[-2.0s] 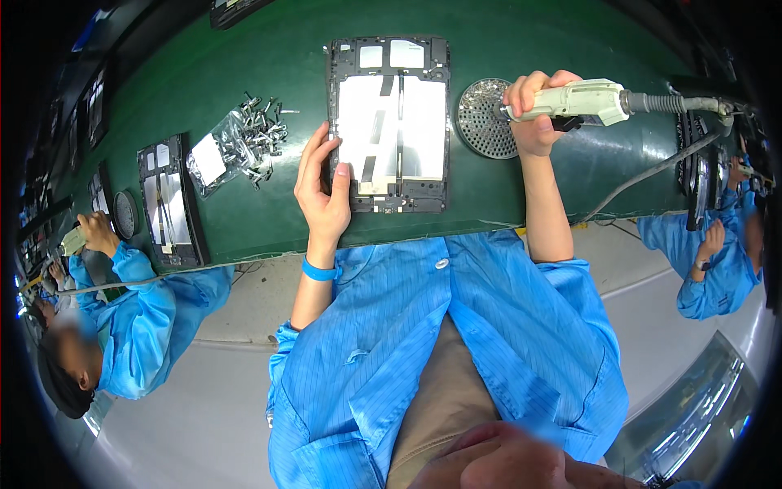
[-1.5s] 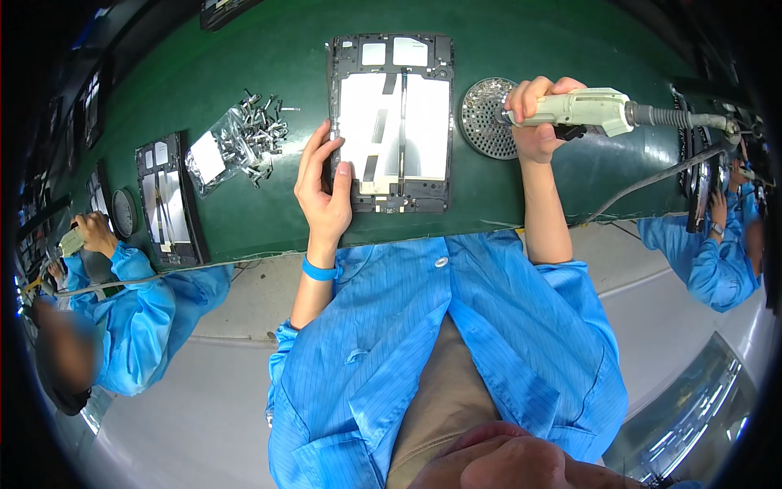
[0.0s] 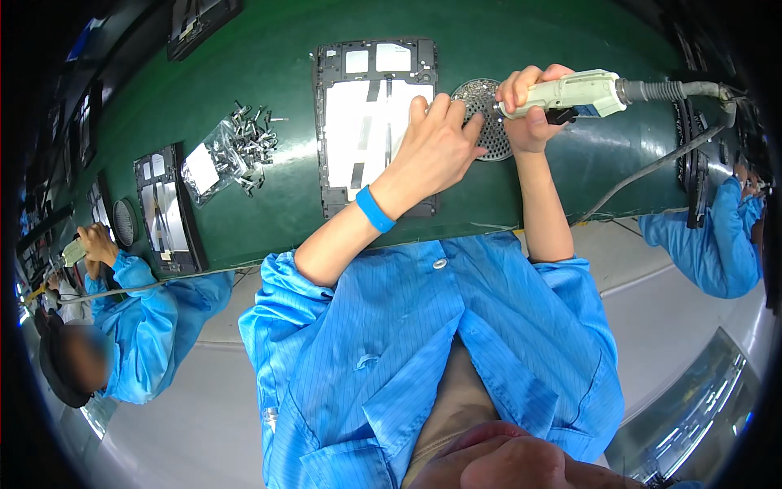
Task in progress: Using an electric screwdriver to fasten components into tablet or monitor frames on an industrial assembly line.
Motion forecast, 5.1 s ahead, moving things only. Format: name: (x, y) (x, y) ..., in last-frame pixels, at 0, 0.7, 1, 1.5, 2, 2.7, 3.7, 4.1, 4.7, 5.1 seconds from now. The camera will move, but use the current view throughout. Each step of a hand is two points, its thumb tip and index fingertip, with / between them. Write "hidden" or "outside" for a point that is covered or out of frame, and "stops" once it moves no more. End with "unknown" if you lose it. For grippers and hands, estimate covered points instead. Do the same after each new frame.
cream electric screwdriver: (572, 94) (558, 104) (558, 101) (571, 94) (596, 114) (594, 115) (587, 106) stops
small thin black and silver component: hidden hidden hidden hidden hidden hidden (303, 56) (314, 57) (332, 52) (337, 55)
left hand: (478, 149)/(479, 120) (479, 147)/(479, 121) (474, 152)/(475, 128) (312, 145)/(295, 133) (339, 174)/(334, 163) (269, 110)/(269, 101) (291, 61)/(296, 59) (306, 57)/(306, 48) (319, 53)/(319, 50) (320, 57)/(320, 53)
right hand: (527, 108)/(548, 76) (523, 145)/(527, 83) (494, 115)/(530, 79) (540, 127)/(546, 72) (585, 161)/(568, 76) (589, 166)/(570, 77) (577, 155)/(565, 73) unknown

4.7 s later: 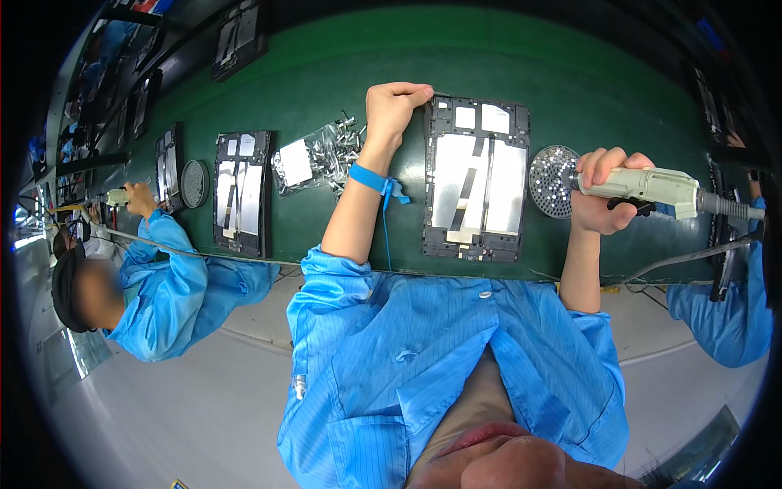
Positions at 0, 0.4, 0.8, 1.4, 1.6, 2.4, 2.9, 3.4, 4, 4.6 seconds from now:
cream electric screwdriver: (645, 187) (645, 186) (630, 174) (475, 88) (472, 88) (461, 93) (465, 90) (459, 92) (457, 90) (517, 70)
small thin black and silver component: (440, 94) (443, 97) (432, 112) (435, 122) (435, 123) (434, 124) hidden hidden hidden (437, 123)
left hand: (429, 91)/(428, 89) (429, 96)/(428, 92) (419, 115)/(419, 109) (424, 124)/(422, 121) stops
right hand: (630, 223)/(630, 160) (630, 222)/(629, 159) (616, 221)/(610, 143) (455, 123)/(453, 78) (450, 119)/(457, 78) (430, 121)/(444, 84) (405, 119)/(436, 84) (401, 135)/(431, 84) (411, 136)/(432, 74) (507, 130)/(505, 36)

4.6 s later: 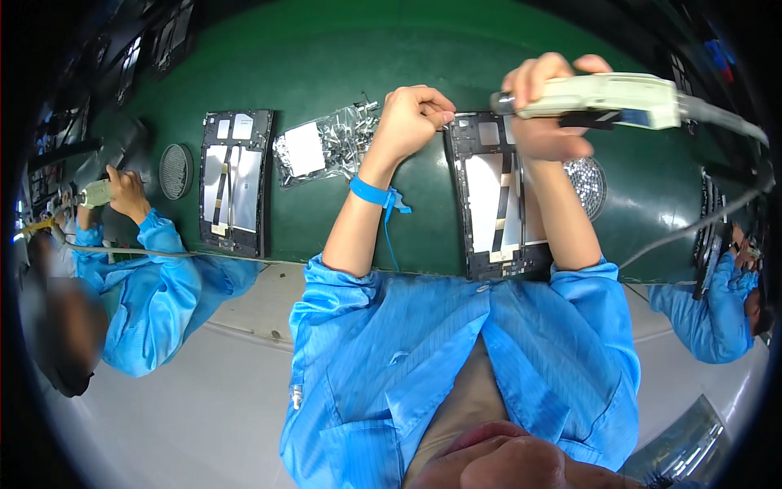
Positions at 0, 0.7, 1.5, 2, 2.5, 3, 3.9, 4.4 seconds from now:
cream electric screwdriver: (599, 98) (710, 197) (734, 257) (745, 279) (748, 278) (750, 291) (742, 328) (678, 219)
black tablet frame with silver panels: (499, 196) (500, 197) (532, 173) outside (492, 65) stops
black tablet frame with silver panels: hidden (690, 96) (690, 96) (690, 96) (690, 96) (664, 74) (560, 84) (472, 185)
left hand: (446, 117)/(445, 111) (477, 251)/(443, 253) (449, 200)/(440, 185) outside outside (661, 87)/(637, 71) (519, 108)/(498, 68) (446, 220)/(433, 185)
right hand: (585, 159)/(583, 55) (712, 262)/(739, 186) (718, 313)/(758, 247) (737, 320)/(757, 264) (740, 315)/(762, 264) (738, 327)/(762, 275) unknown

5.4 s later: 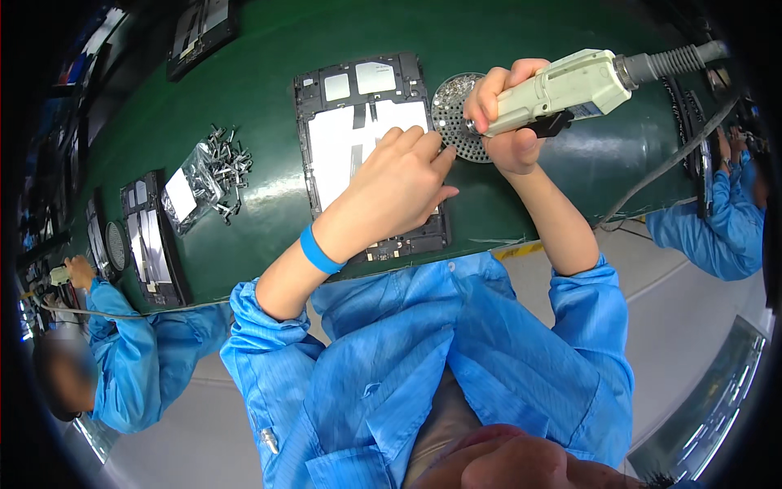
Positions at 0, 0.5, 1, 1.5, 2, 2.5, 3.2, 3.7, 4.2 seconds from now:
cream electric screwdriver: (556, 92) (547, 89) (547, 92) (539, 97) (539, 99) (564, 91) (602, 104) (608, 103) (610, 105)
right hand: (518, 140)/(514, 79) (513, 126)/(512, 75) (523, 142)/(506, 81) (510, 169)/(498, 84) (496, 137)/(497, 76) (578, 164)/(528, 62) (635, 193)/(566, 74) (634, 193)/(568, 74) (631, 199)/(570, 77)

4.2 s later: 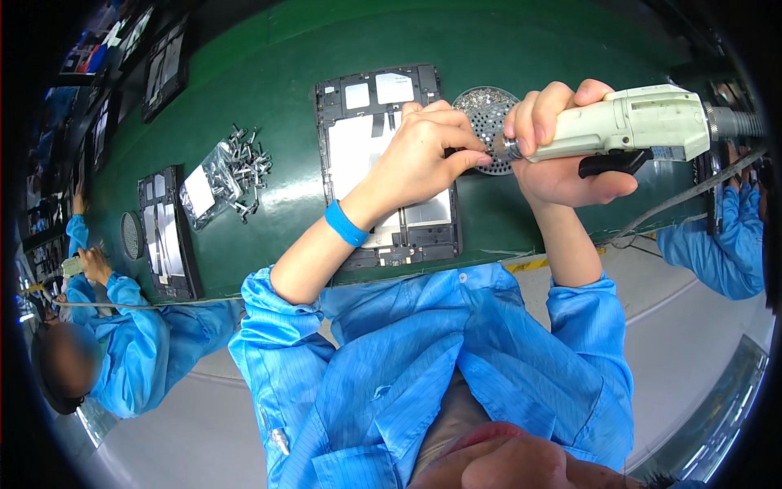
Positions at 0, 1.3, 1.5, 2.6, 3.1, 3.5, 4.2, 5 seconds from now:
cream electric screwdriver: (620, 126) (603, 121) (559, 104) (494, 9) (512, 1) (521, 3) (517, 11) (404, 44)
black tablet frame with silver panels: (386, 165) (385, 185) (378, 207) stops
small thin black and silver component: hidden hidden hidden (246, 103) (268, 97) (324, 110) (337, 113) (338, 129)
left hand: (482, 162)/(477, 157) (362, 100)/(355, 90) (328, 120)/(322, 102) (249, 121)/(251, 109) (263, 104)/(261, 95) (312, 109)/(318, 102) (321, 114)/(321, 112) (325, 130)/(327, 130)
right hand: (636, 218)/(582, 97) (646, 202)/(577, 87) (604, 210)/(519, 62) (550, 69)/outside (563, 64)/outside (577, 62)/outside (583, 83)/outside (466, 142)/(365, 47)

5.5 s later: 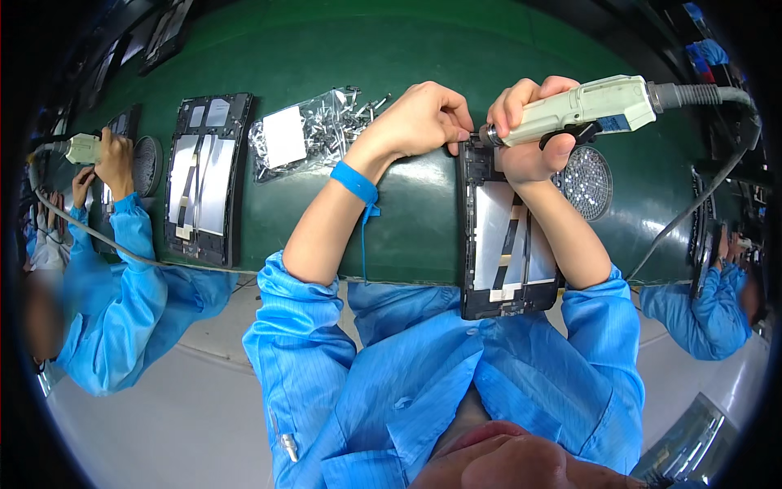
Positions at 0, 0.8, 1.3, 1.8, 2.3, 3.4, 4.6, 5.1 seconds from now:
cream electric screwdriver: (577, 111) (567, 110) (560, 105) (555, 112) (695, 147) (737, 221) hidden hidden
black tablet frame with silver panels: (510, 229) (510, 229) (510, 229) (510, 229) (510, 229) outside outside outside
clear plastic parts bag with white label: (298, 133) (298, 133) (298, 133) (298, 133) (298, 133) (298, 133) (306, 125) (281, 125)
left hand: (461, 133)/(463, 131) (460, 133)/(460, 134) (460, 133)/(463, 134) (462, 131)/(465, 133) (464, 164)/(462, 138) (487, 26)/(491, 7) (287, 156)/(304, 128) (259, 167)/(266, 134)
right hand: (571, 148)/(539, 87) (548, 141)/(533, 92) (512, 126)/(519, 89) (485, 126)/(509, 97) (716, 221)/(697, 97) (748, 299)/(768, 215) unknown

